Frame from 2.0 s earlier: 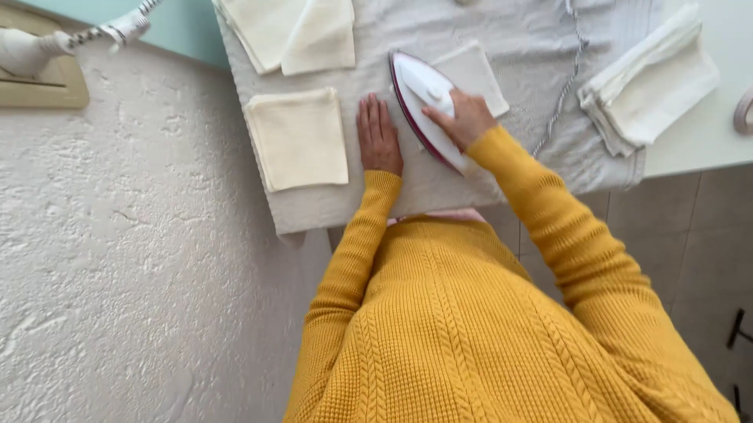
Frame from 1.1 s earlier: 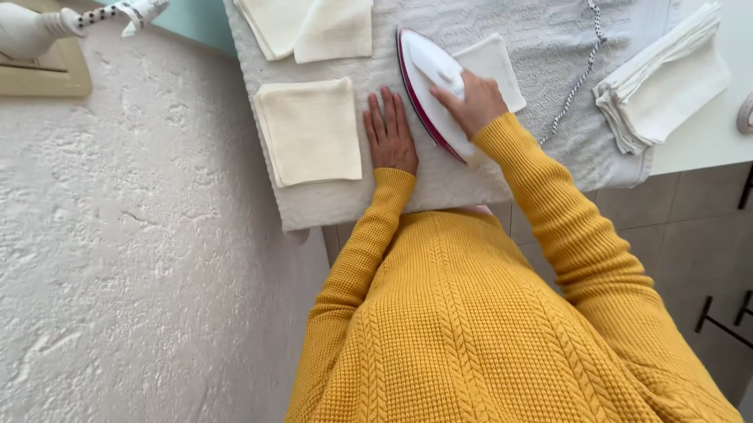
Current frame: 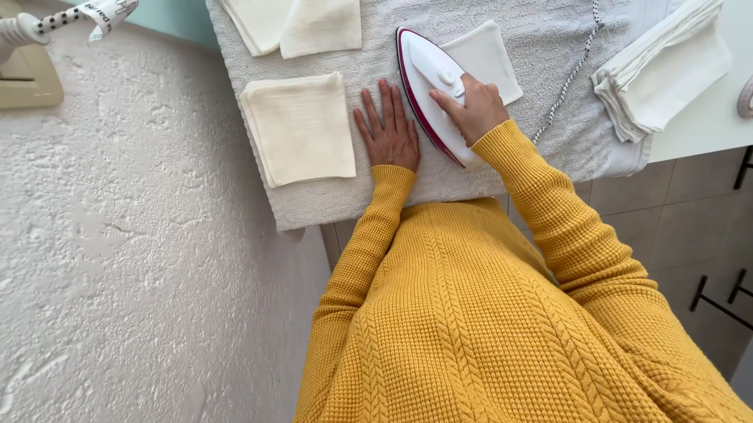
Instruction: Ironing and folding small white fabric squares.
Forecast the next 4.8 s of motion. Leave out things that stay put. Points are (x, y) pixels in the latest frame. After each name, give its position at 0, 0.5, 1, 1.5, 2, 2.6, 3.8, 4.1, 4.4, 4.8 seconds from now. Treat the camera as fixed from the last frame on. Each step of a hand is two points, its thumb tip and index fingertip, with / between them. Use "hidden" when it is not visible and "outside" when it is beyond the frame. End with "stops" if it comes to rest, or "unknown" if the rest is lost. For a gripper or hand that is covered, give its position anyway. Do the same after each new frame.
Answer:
white and magenta iron: (435, 94) (436, 93) (437, 92) (435, 88) (447, 93) (452, 84) (472, 86) (477, 85) (481, 86) (483, 77)
left hand: (412, 119)/(391, 86) (412, 118)/(392, 85) (414, 118)/(392, 84) (413, 119)/(393, 85) (414, 119)/(395, 85) (411, 119)/(392, 84) (438, 108)/(415, 75) stops
right hand: (432, 92)/(456, 95) (434, 92)/(453, 91) (435, 95)/(456, 97) (433, 87)/(456, 86) (443, 90)/(463, 82) (449, 78)/(473, 75) (462, 78)/(482, 74) (468, 75)/(488, 70) (472, 74)/(492, 73) (479, 72)/(500, 70)

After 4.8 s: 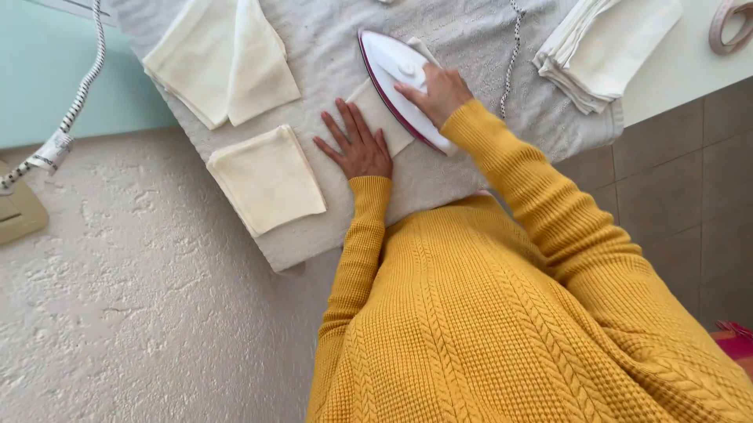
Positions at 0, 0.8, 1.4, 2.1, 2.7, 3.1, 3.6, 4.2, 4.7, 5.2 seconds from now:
white and magenta iron: (406, 89) (413, 82) (421, 83) (422, 75) (428, 69) (433, 65) (438, 72) (487, 37) (505, 42) (494, 58)
small white fabric square: (401, 96) (401, 96) (401, 96) (401, 96) (401, 96) (401, 96) (401, 96) (403, 105) (386, 79) (391, 117)
left hand: (379, 127)/(348, 103) (378, 126)/(346, 103) (377, 120)/(344, 97) (398, 103)/(379, 71) (395, 101)/(376, 70) (397, 99)/(378, 69) (397, 97)/(376, 68) (374, 101)/(361, 88) (356, 110)/(354, 106) (361, 131)/(336, 116)
right hand: (397, 87)/(422, 77) (406, 80)/(430, 77) (414, 78)/(436, 72) (413, 68)/(439, 65) (423, 68)/(446, 67) (426, 59)/(446, 62) (432, 63)/(452, 70) (461, 50)/outside (412, 64)/(420, 63) (496, 53)/(525, 25)

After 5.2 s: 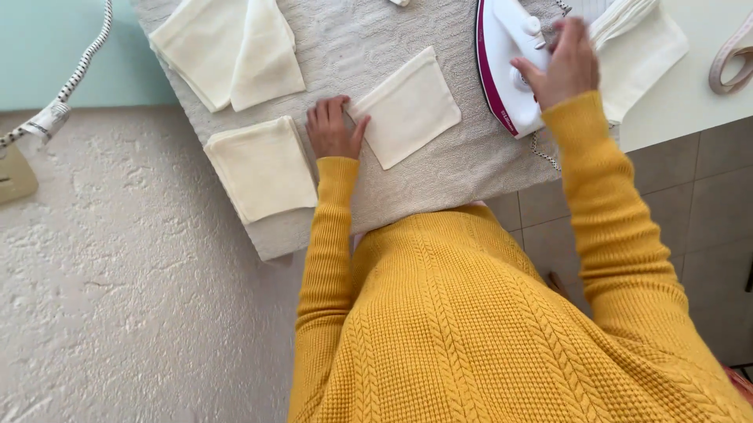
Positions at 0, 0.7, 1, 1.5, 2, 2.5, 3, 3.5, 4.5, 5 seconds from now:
white and magenta iron: (513, 61) (426, 112) (411, 119) (390, 135) (373, 121) (372, 125) (375, 129) (375, 116) (386, 96) (398, 103)
small white fabric square: (406, 108) (375, 117) stops
left hand: (370, 120)/(346, 102) (361, 116)/(349, 114) (351, 113)/(344, 109) (357, 150)/(338, 131) (363, 153)/(339, 126) (361, 149)/(337, 124) (359, 152)/(338, 123) (360, 153)/(336, 124) (361, 158)/(337, 127) (374, 127)/(350, 96)
right hand: (515, 56)/(548, 31) (420, 110)/(441, 90) (400, 118)/(425, 105) (382, 133)/(408, 119) (370, 125)/(396, 118) (367, 128)/(391, 115) (367, 125)/(391, 106) (372, 116)/(401, 108) (383, 95)/(408, 91) (392, 101)/(422, 96)

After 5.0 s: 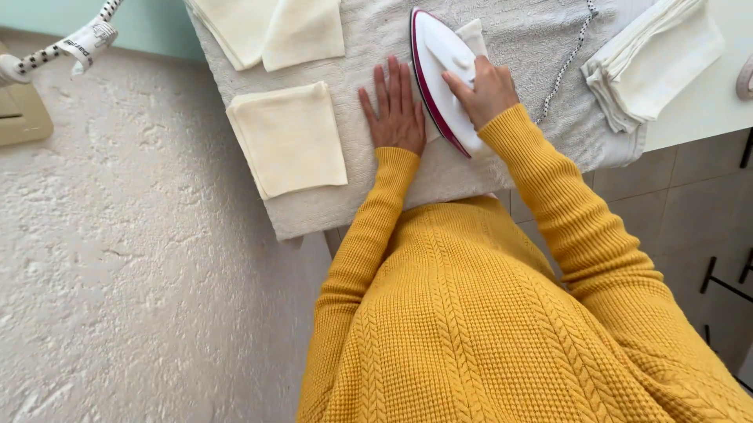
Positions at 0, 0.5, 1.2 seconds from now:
white and magenta iron: (448, 80) (459, 76) (480, 59)
right hand: (444, 76)/(473, 75) (455, 66)/(477, 60) (477, 43)/(501, 44)

